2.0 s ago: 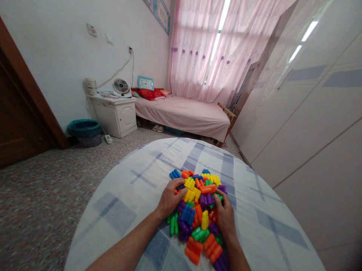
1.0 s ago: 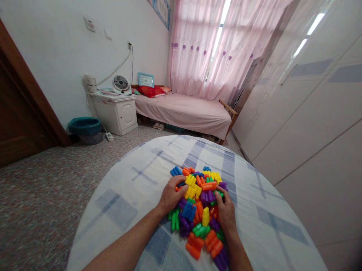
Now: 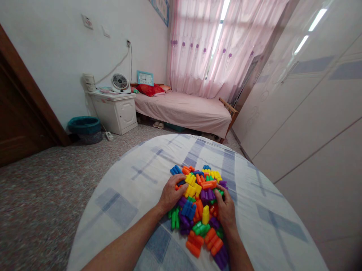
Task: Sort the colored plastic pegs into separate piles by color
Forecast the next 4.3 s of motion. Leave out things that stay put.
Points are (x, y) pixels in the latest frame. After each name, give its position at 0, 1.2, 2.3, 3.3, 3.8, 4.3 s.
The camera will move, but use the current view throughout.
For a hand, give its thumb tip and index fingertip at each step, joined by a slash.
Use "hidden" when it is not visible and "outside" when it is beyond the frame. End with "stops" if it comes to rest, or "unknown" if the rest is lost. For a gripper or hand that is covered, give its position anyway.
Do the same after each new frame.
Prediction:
left hand: (186, 184)/(187, 178) (186, 185)/(188, 179) (186, 184)/(188, 179) (186, 184)/(188, 179) (195, 180)/(197, 178) (216, 195)/(220, 189)
right hand: (217, 190)/(215, 185) (217, 190)/(215, 185) (217, 190)/(215, 185) (217, 190)/(216, 185) (217, 190)/(215, 185) (227, 190)/(220, 184)

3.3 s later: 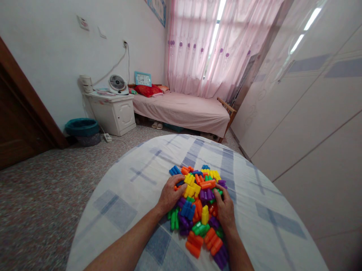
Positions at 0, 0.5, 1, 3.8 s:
pile of colored plastic pegs: (198, 205) (201, 207) (203, 208) (198, 198)
left hand: (185, 184)/(187, 179) (194, 181)/(196, 178) (215, 195)/(218, 188) (208, 179)/(206, 171)
right hand: (216, 189)/(215, 185) (216, 190)/(214, 185) (225, 189)/(219, 184) (205, 186)/(210, 175)

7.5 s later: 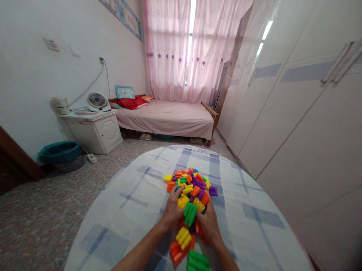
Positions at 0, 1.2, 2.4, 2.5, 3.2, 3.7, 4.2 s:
pile of colored plastic pegs: (189, 202) (190, 210) (190, 198) (190, 198) (190, 195) (187, 192) (187, 192)
left hand: (189, 205)/(185, 187) outside/(185, 226) unknown

